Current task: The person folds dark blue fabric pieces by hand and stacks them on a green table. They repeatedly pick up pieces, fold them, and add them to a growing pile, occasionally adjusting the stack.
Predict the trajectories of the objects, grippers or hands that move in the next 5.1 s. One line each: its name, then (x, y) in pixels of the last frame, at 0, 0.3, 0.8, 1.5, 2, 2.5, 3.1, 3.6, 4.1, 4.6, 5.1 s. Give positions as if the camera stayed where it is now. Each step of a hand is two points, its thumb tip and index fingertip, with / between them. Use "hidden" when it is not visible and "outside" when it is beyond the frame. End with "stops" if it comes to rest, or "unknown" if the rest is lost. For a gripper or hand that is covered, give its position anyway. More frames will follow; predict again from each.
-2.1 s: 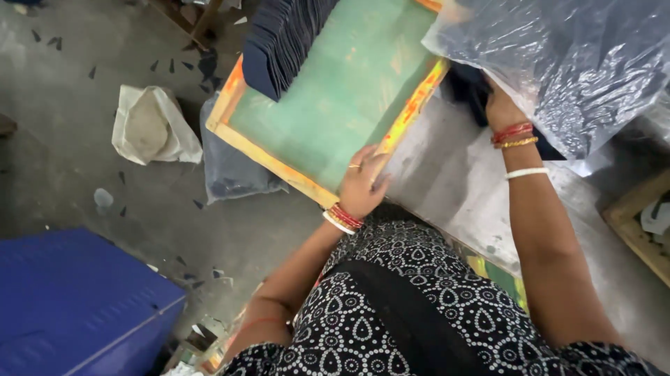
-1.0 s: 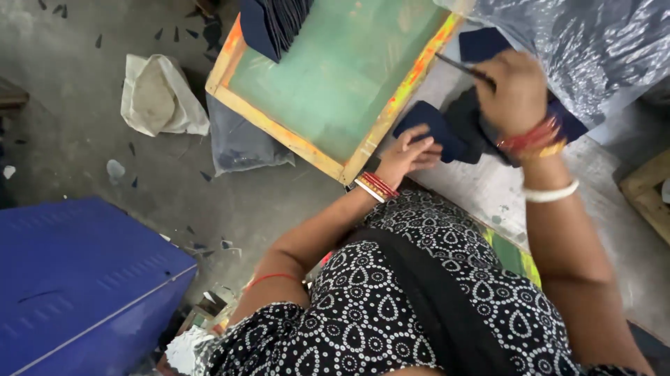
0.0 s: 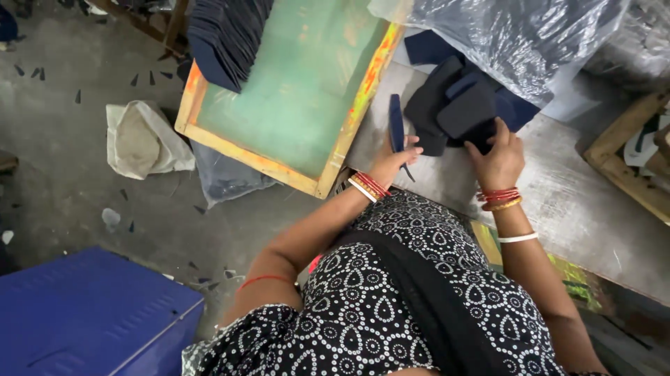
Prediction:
stack of dark blue fabric pieces: (397, 127) (421, 132) (414, 129) (390, 101) (409, 86) (427, 130) (406, 114) (451, 143) (393, 117) (426, 139) (392, 103)
left hand: (415, 149)/(408, 135) (441, 155)/(426, 129) (433, 150)/(428, 145) (404, 120)/(399, 116) (426, 110)/(409, 62) (422, 154)/(424, 114) (416, 140)/(424, 133) (449, 173)/(452, 123) (400, 138)/(402, 133) (418, 135)/(440, 144) (403, 134)/(400, 108)
right hand: (469, 146)/(497, 121) (463, 147)/(475, 142) (446, 162)/(462, 130) (462, 155)/(494, 124) (474, 150)/(496, 126) (467, 131)/(492, 98) (491, 126)/(488, 94) (462, 160)/(459, 155) (481, 125)/(476, 93) (464, 152)/(464, 143) (464, 146)/(474, 129)

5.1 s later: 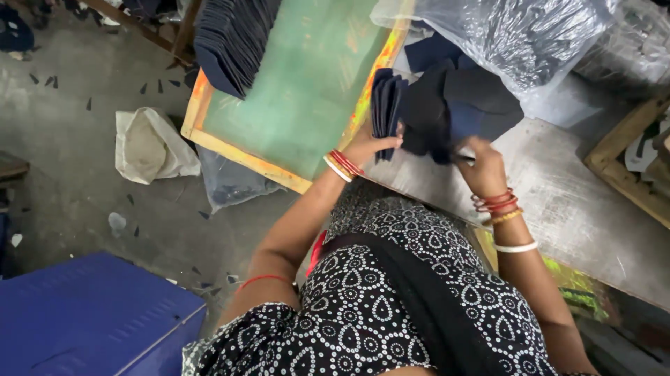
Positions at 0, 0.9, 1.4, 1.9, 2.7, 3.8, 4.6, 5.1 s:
stack of dark blue fabric pieces: (387, 109) (393, 131) (394, 137) (384, 129) (400, 128) (376, 123) (391, 126) (384, 121)
left hand: (397, 139)/(396, 113) (400, 150)/(409, 149) (401, 150)/(417, 147) (398, 153)/(400, 135) (406, 153)/(407, 125) (384, 138)/(392, 128) (395, 141)/(399, 124) (387, 135)/(392, 123)
right hand: (458, 151)/(469, 135) (488, 105)/(489, 92) (463, 151)/(453, 133) (476, 159)/(485, 137) (491, 122)/(510, 96) (472, 114)/(461, 94) (442, 133)/(449, 115) (490, 150)/(523, 148)

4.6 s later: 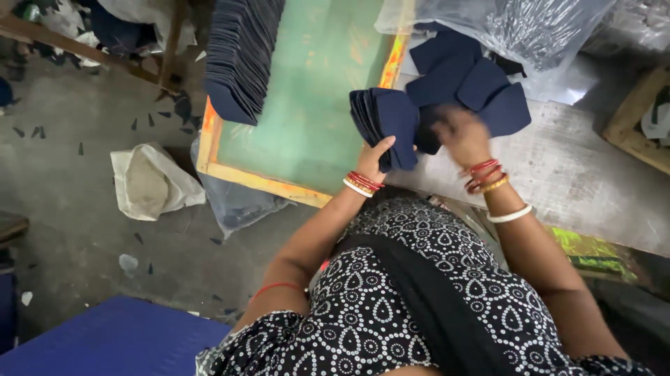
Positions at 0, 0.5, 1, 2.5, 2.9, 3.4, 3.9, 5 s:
stack of dark blue fabric pieces: (386, 125) (378, 121) (374, 125) (401, 122) (380, 119) (393, 133) (363, 123) (358, 110)
left hand: (392, 139)/(393, 122) (383, 135)/(387, 122) (381, 138)/(383, 125) (398, 140)/(394, 124) (376, 125)/(364, 110) (376, 123)/(385, 117) (359, 125)/(345, 113) (355, 116)/(341, 104)
right hand: (437, 125)/(441, 106) (487, 133)/(519, 127) (502, 124)/(511, 123) (405, 128)/(428, 91) (424, 111)/(428, 75) (428, 131)/(402, 133) (419, 132)/(432, 110) (477, 79)/(492, 62)

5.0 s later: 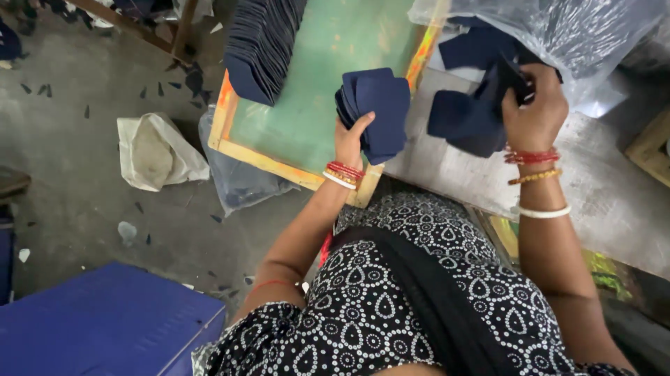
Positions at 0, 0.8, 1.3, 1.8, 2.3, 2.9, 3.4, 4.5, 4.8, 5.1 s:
stack of dark blue fabric pieces: (375, 112) (381, 120) (391, 123) (387, 121) (388, 121) (392, 121) (448, 112) (453, 123) (458, 124) (455, 132)
left hand: (372, 117)/(358, 104) (383, 128)/(363, 111) (396, 132)/(373, 111) (388, 125)/(370, 108) (390, 126)/(371, 109) (396, 129)/(372, 110) (435, 129)/(414, 103) (444, 153)/(424, 88) (449, 149)/(431, 85) (444, 160)/(432, 100)
right hand: (501, 93)/(520, 77) (476, 97)/(481, 87) (483, 125)/(465, 107) (515, 110)/(518, 109) (523, 152)/(513, 139) (507, 105)/(505, 75) (451, 136)/(444, 114) (485, 120)/(500, 84) (470, 162)/(498, 101) (466, 161)/(486, 101)

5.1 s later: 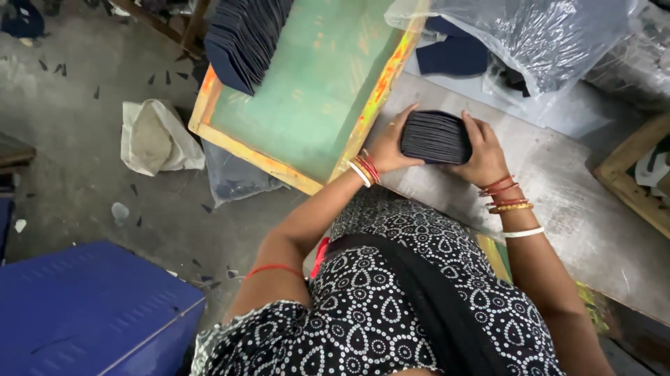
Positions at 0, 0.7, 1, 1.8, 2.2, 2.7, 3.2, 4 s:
stack of dark blue fabric pieces: (435, 137) (452, 128) (445, 135) (333, 123) (273, 109) stops
left hand: (423, 164)/(415, 102) (434, 157)/(439, 102) (438, 163)/(432, 103) (331, 162)/(292, 103) (277, 151)/(230, 99) (284, 133)/(252, 93) (276, 124)/(262, 92) (290, 115)/(279, 84)
right hand: (444, 167)/(467, 109) (456, 156)/(497, 95) (428, 169)/(464, 107) (336, 157)/(353, 107) (273, 140)/(294, 98) (296, 133)/(310, 107) (308, 170)/(314, 149) (359, 190)/(360, 179)

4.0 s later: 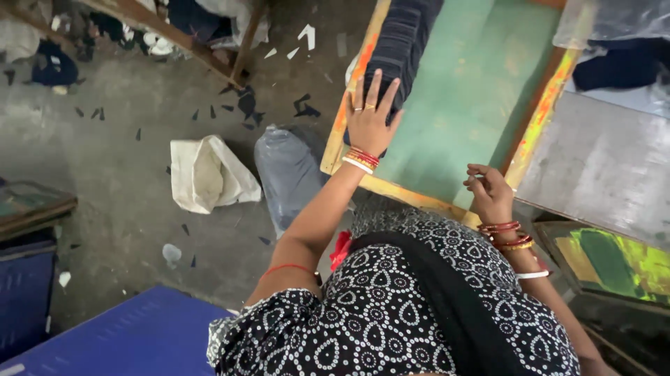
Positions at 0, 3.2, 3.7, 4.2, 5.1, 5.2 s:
large clear plastic bag: (618, 21) hidden hidden outside outside outside
left hand: (402, 111)/(398, 80) (506, 138)/(507, 88) (544, 77)/(523, 14) outside (647, 135)/outside (643, 153)/(669, 120)

